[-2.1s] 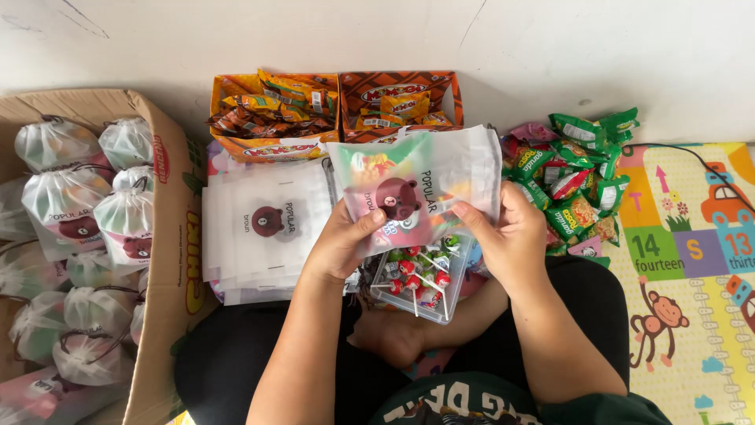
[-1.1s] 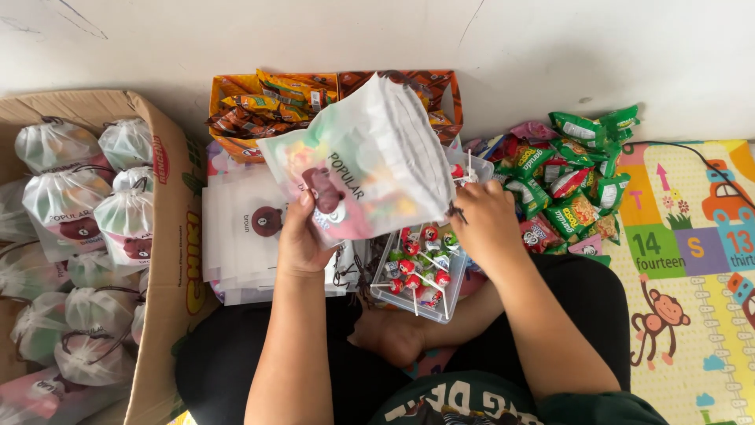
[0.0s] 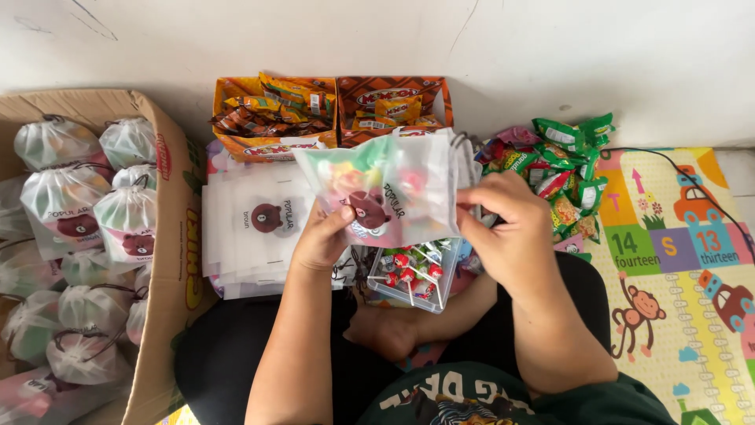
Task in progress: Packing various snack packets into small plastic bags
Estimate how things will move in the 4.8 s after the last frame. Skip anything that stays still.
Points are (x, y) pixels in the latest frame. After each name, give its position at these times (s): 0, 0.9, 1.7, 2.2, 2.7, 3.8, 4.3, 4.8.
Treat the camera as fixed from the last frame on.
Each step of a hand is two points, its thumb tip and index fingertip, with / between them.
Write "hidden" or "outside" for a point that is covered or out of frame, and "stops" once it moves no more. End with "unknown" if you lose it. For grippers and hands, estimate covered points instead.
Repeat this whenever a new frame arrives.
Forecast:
frosted bear-print drawstring bag: (380, 189) (419, 169) (420, 180) (410, 185) (420, 178) (446, 173) (408, 219) (402, 221)
left hand: (352, 207)/(358, 177) (385, 219)/(387, 186) (403, 225)/(399, 190) (404, 227)/(399, 187) (396, 221)/(394, 186) (407, 215)/(397, 167) (383, 206)/(381, 183) (270, 195)/(281, 197)
right hand: (448, 207)/(450, 198) (476, 179)/(479, 178) (479, 196)/(486, 197) (448, 203)/(471, 216) (477, 178)/(489, 191) (493, 169)/(486, 171) (466, 204)/(438, 193) (565, 173)/(527, 188)

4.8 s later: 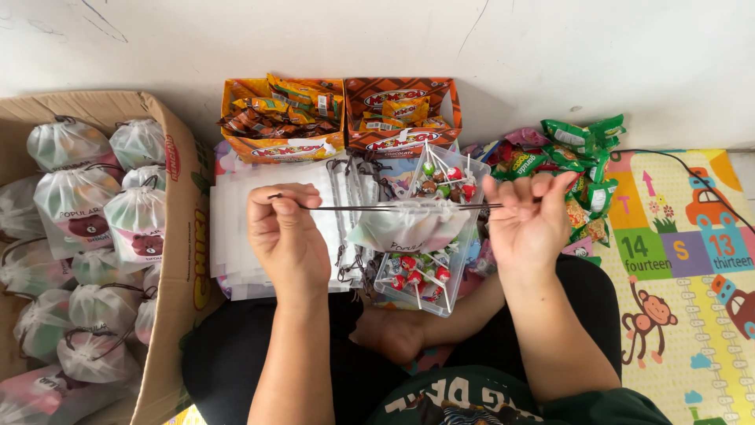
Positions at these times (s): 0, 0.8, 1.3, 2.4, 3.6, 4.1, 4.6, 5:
frosted bear-print drawstring bag: (409, 226) (409, 220) (407, 195) (423, 213) (439, 217) (441, 220) (437, 209) (438, 199)
left hand: (278, 198)/(289, 200) (419, 254)/(408, 187) (403, 213)/(373, 171) (329, 192)/(392, 186) (406, 205)/(402, 200) (439, 240)/(435, 209) (416, 225)/(413, 230) (453, 245)/(449, 261)
right hand: (575, 178)/(537, 193) (415, 204)/(423, 187) (473, 182)/(494, 142) (475, 201)/(476, 197) (482, 195)/(483, 197) (450, 233)/(452, 227) (517, 200)/(493, 203) (498, 188)/(440, 197)

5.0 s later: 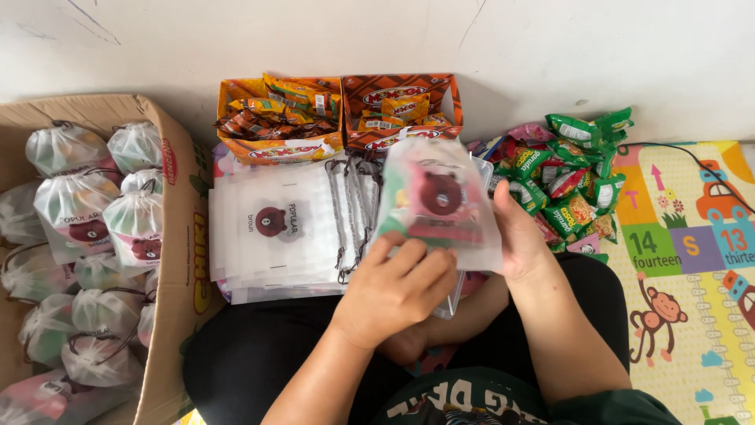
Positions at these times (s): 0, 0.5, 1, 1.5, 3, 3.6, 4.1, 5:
frosted bear-print drawstring bag: (436, 203) (466, 206) (437, 211) (449, 241) (75, 261) (93, 255) stops
green Garuda Rosta packet: hidden hidden hidden hidden hidden hidden (576, 167) (414, 201)
left hand: (453, 250)/(448, 266) (458, 260)/(409, 174) (451, 255)/(409, 196) (440, 282)/(422, 215) (60, 270)/(4, 265) (287, 186)/(262, 136) (438, 240)/(443, 214) (430, 210)/(409, 189)
right hand: (499, 189)/(440, 198) (471, 241)/(474, 188) (457, 230)/(463, 187) (475, 200)/(479, 191) (492, 199)/(485, 186) (630, 194)/(642, 187) (554, 173)/(556, 163) (468, 219)/(469, 198)

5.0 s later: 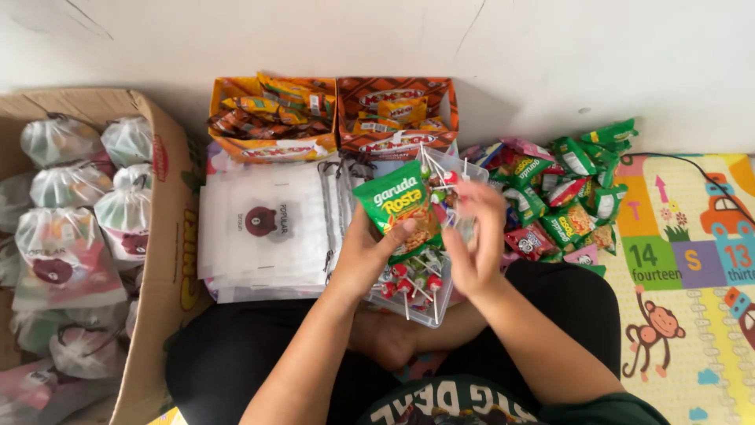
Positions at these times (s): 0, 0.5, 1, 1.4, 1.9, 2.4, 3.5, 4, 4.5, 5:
green Garuda Rosta packet: (399, 209) (424, 210) (438, 164) (434, 156) stops
brown Hello Panda packet: hidden hidden hidden hidden hidden (518, 181) (431, 224) (431, 194) stops
left hand: (414, 219)/(395, 195) (433, 233)/(391, 171) (419, 224)/(418, 191) (419, 228)/(421, 199) (420, 233)/(423, 206) (435, 238)/(434, 202) (429, 241)/(419, 214) (389, 259)/(391, 259) (418, 283)/(427, 251) (397, 303)/(431, 279)
right hand: (451, 230)/(453, 208) (425, 217)/(430, 202) (438, 175)/(466, 155) (540, 151)/(551, 145) (489, 220)/(506, 200) (544, 177)/(558, 160) (435, 245)/(448, 190) (435, 204)/(440, 175) (428, 188)/(444, 157) (401, 103)/(390, 96)

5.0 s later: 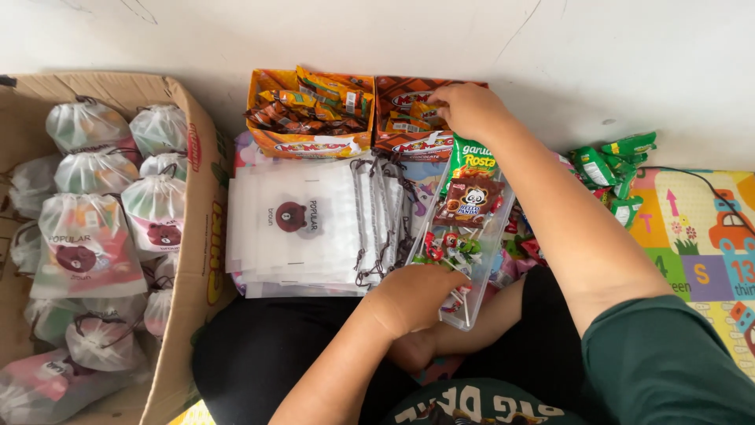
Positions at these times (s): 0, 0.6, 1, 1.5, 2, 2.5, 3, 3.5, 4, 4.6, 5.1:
frosted bear-print drawstring bag: (298, 216) (298, 216) (298, 216) (298, 216) (298, 216) (298, 216) (299, 214) (314, 208) (331, 198) (406, 212) (412, 217)
yellow Momogi snack packet: (427, 113) (429, 118) (433, 120) (467, 140) (471, 219) (497, 214) (460, 220) stops
left hand: (433, 307)/(467, 285) (459, 278)/(484, 237) (470, 268)/(470, 219) (432, 199)/(404, 154) (449, 211)/(446, 210) (385, 187)/(367, 172) (374, 206)/(352, 194) (391, 196)/(387, 198) (376, 201)/(374, 189) (440, 237)/(439, 220) (429, 232)/(447, 212)
right hand: (442, 109)/(429, 102) (446, 119)/(434, 116) (447, 123)/(440, 130) (477, 163)/(497, 150) (470, 230)/(479, 201) (492, 227)/(500, 201) (462, 225)/(469, 214) (472, 213)/(476, 209) (454, 230)/(452, 227) (456, 228)/(453, 219) (493, 165)/(505, 157)

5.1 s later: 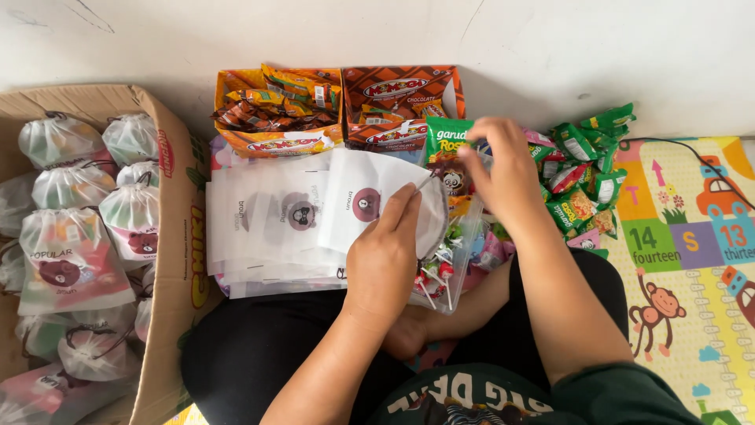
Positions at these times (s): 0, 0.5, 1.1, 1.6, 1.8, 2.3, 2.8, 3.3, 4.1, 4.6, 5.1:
frosted bear-print drawstring bag: (380, 205) (377, 212) (377, 201) (398, 201) (413, 209) (444, 216) (447, 219) (366, 158) (390, 168) (419, 187) (429, 190)
green Garuda Rosta packet: (449, 139) (472, 149) (452, 203) (393, 187) (390, 183) (424, 202) (424, 203) (336, 151) (358, 155) (392, 171) (405, 173)
brown Hello Panda packet: (453, 179) (453, 179) (453, 179) (453, 179) (453, 179) (453, 179) (453, 179) (453, 179) (532, 150) (464, 198) (466, 194)
left hand: (397, 219)/(413, 198) (399, 223)/(408, 188) (413, 226)/(417, 183) (459, 249)/(475, 219) (480, 268)/(501, 237) (399, 233)/(399, 203) (404, 266)/(409, 220) (348, 183)/(337, 165) (370, 195)/(356, 176) (395, 218)/(378, 174) (410, 235)/(391, 173)
right hand: (460, 148)/(471, 139) (474, 153)/(492, 146) (468, 206)/(468, 193) (430, 216)/(418, 206) (430, 214)/(420, 205) (453, 208)/(447, 201) (472, 210)/(466, 201) (477, 183)/(475, 171) (542, 164)/(564, 150) (463, 233)/(467, 196) (465, 207)/(478, 176)

